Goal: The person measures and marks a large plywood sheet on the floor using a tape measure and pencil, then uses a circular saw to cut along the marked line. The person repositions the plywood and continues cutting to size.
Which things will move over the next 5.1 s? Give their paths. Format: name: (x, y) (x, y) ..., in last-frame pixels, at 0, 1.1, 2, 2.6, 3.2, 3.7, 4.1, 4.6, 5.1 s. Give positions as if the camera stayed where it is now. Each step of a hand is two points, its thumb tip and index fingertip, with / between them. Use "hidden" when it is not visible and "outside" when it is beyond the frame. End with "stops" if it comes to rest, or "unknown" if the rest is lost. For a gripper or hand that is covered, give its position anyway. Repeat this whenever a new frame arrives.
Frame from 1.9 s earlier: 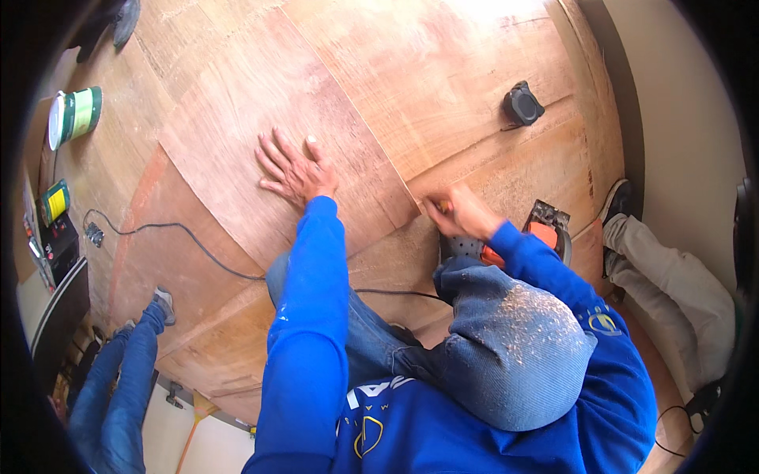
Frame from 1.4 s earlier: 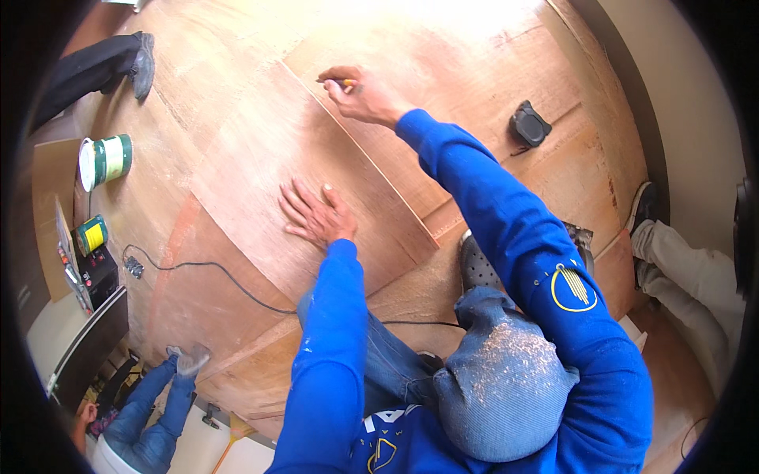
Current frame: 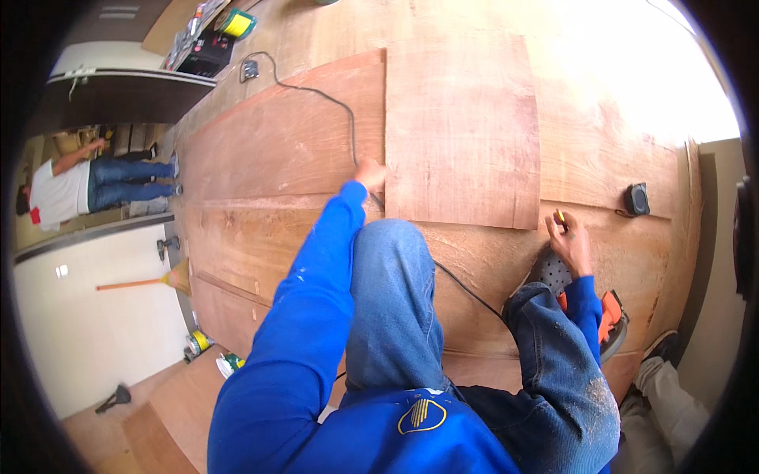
small square plywood panel: (460, 136) (446, 134) (478, 133) (613, 206) (677, 269) (675, 294) (673, 313) (648, 333) (623, 318)
long plywood sheet: (332, 136) (332, 136) (332, 136) (332, 136) (332, 136) (332, 136) (332, 136) (582, 109) (570, 133)
yellow and black pencil: (561, 218) hidden hidden (680, 273) (718, 347) (693, 377) (687, 397) (662, 404) (638, 408)
left hand: (394, 168)/(384, 174) (361, 172)/(371, 182) (381, 145)/(398, 157) (505, 192)/(505, 213) (479, 183)/(489, 199) (601, 253)/(590, 259) (623, 219)/(626, 205) (648, 219)/(663, 205) (687, 200)/(695, 187)
right hand: (550, 217)/(558, 215) (617, 206)/(636, 195) (655, 321)/(653, 309) (669, 261)/(664, 270) (716, 337)/(708, 350) (692, 369)/(684, 374) (693, 384)/(685, 390) (661, 409)/(652, 418) (643, 386)/(635, 391)

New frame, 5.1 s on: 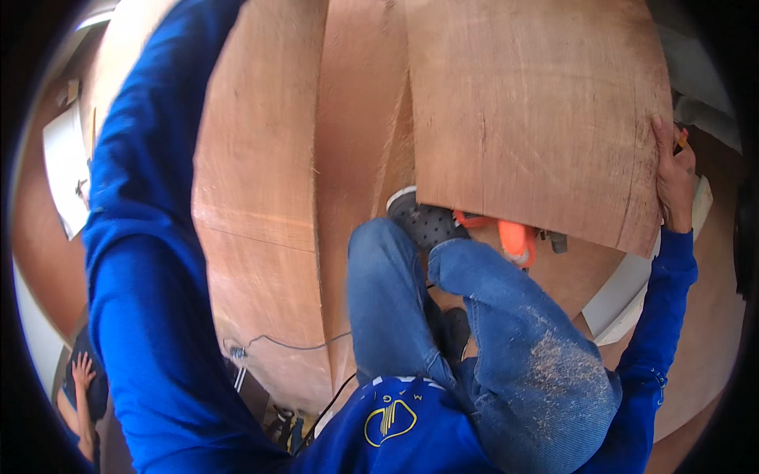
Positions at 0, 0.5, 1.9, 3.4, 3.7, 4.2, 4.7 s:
small square plywood panel: (536, 101) (343, 120) (322, 258) (352, 262) stops
long plywood sheet: (261, 201) (192, 236) (261, 228) (287, 243) (282, 245) (291, 313) (291, 313)
yellow and black pencil: (681, 141) hidden (301, 112) (367, 88) (372, 83) (409, 163) (451, 275)
left hand: outside (298, 13)/(270, 1) (348, 186)/(314, 172) (345, 264)/(301, 261) (348, 263)/(303, 260) (294, 291)/(277, 285) (334, 292)/(307, 290)
right hand: (655, 120)/(654, 119) (367, 43)/(362, 25) (280, 124)/(300, 137) (344, 95)/(357, 105) (352, 91)/(364, 102) (410, 179)/(408, 180) (459, 279)/(454, 280)

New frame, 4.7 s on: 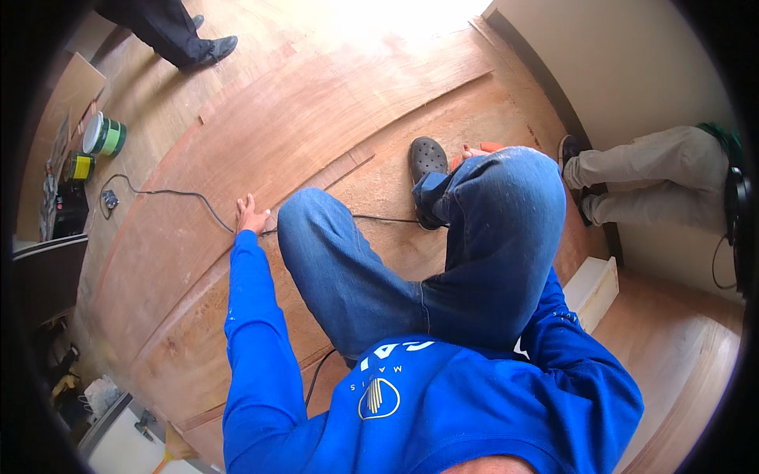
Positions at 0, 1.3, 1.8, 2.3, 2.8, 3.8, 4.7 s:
yellow and black pencil: (466, 149) (424, 178) (433, 156) (417, 175) hidden hidden hidden
left hand: (269, 211)/(247, 193) (271, 240)/(249, 226) (267, 232)/(243, 219) (266, 231)/(244, 218) (269, 228)/(246, 219) (347, 312)/(338, 310) (217, 335)/(221, 339)
right hand: (469, 153)/(459, 162) (433, 180)/(429, 188) (484, 154)/(480, 159) (472, 197)/(468, 202) (450, 200)/(447, 204) (210, 12)/(207, 22) (413, 120)/(414, 117)

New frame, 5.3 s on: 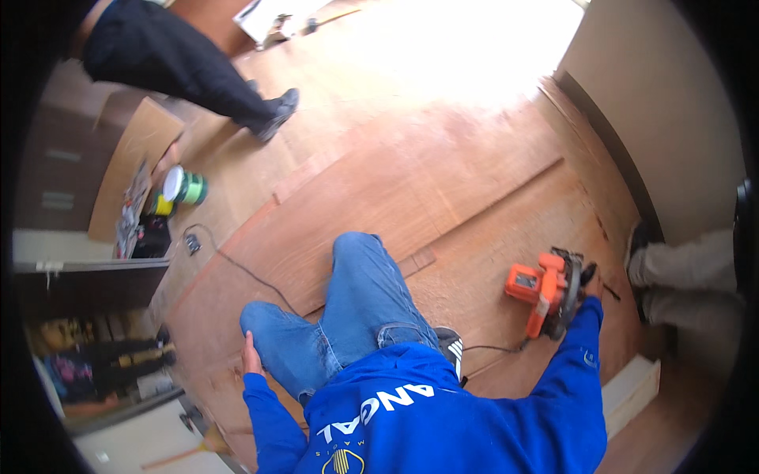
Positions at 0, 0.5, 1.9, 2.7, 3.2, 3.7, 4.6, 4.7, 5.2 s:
black tape measure: (588, 276) (596, 241) (487, 326) (485, 274) (485, 273) (485, 274) (477, 289) (470, 286) (416, 253)
left hand: (247, 332)/(255, 333) (274, 317)/(279, 316) (259, 219)/(246, 209) (301, 293)/(299, 287) (300, 295)/(298, 288) (301, 295)/(299, 289) (304, 296)/(302, 289) (306, 296)/(304, 290) (314, 292)/(312, 286)
right hand: (586, 267)/(599, 262) (586, 245)/(595, 238) (479, 310)/(480, 322) (481, 267)/(487, 266) (481, 269)/(488, 264) (481, 269)/(491, 264) (473, 267)/(477, 265) (467, 264)/(464, 267) (422, 226)/(427, 206)

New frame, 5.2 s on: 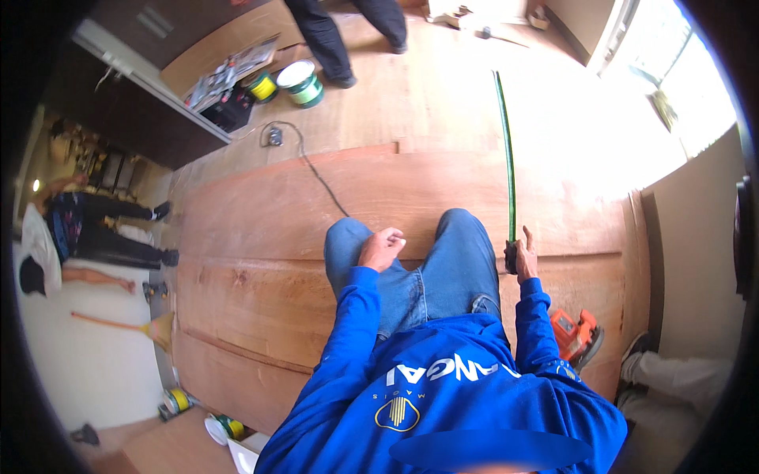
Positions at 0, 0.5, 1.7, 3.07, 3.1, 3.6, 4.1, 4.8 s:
black tape measure: (512, 256) (418, 244) (312, 249) (331, 234) stops
orange circular saw: (575, 335) (575, 335) (579, 345) (541, 288) (542, 289) (543, 296) (542, 272) (532, 280)
left hand: (404, 241)/(401, 236) (406, 227)/(424, 229) (309, 231)/(302, 219) (539, 289)/(549, 259) (542, 292)/(555, 261) (548, 290)/(562, 264) (559, 287)/(554, 258) (538, 283)/(530, 243)
right hand: (516, 240)/(524, 227) (426, 234)/(425, 224) (569, 352)/(577, 356) (493, 282)/(498, 281) (493, 281)/(497, 279) (492, 285)/(497, 286) (514, 289)/(519, 279) (489, 286)/(491, 291)

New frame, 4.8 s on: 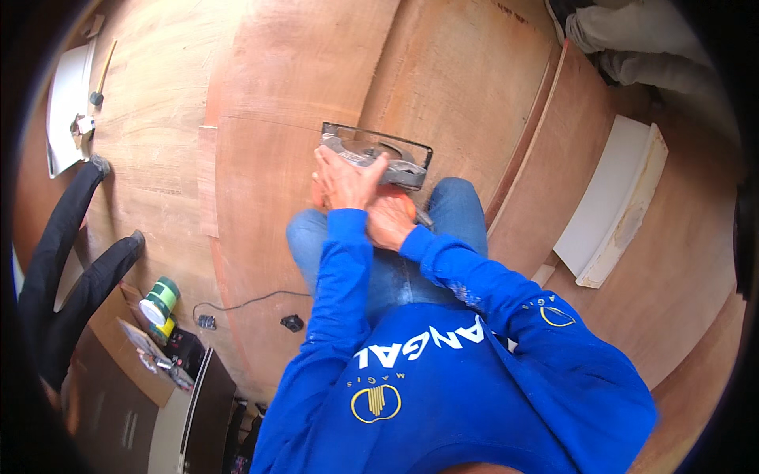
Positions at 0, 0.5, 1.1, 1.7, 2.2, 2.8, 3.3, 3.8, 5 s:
right hand: (361, 227)/(369, 220) (354, 223)/(360, 218) (356, 226)/(361, 216) (356, 226)/(365, 218) (357, 227)/(362, 215) (356, 230)/(359, 210) stops

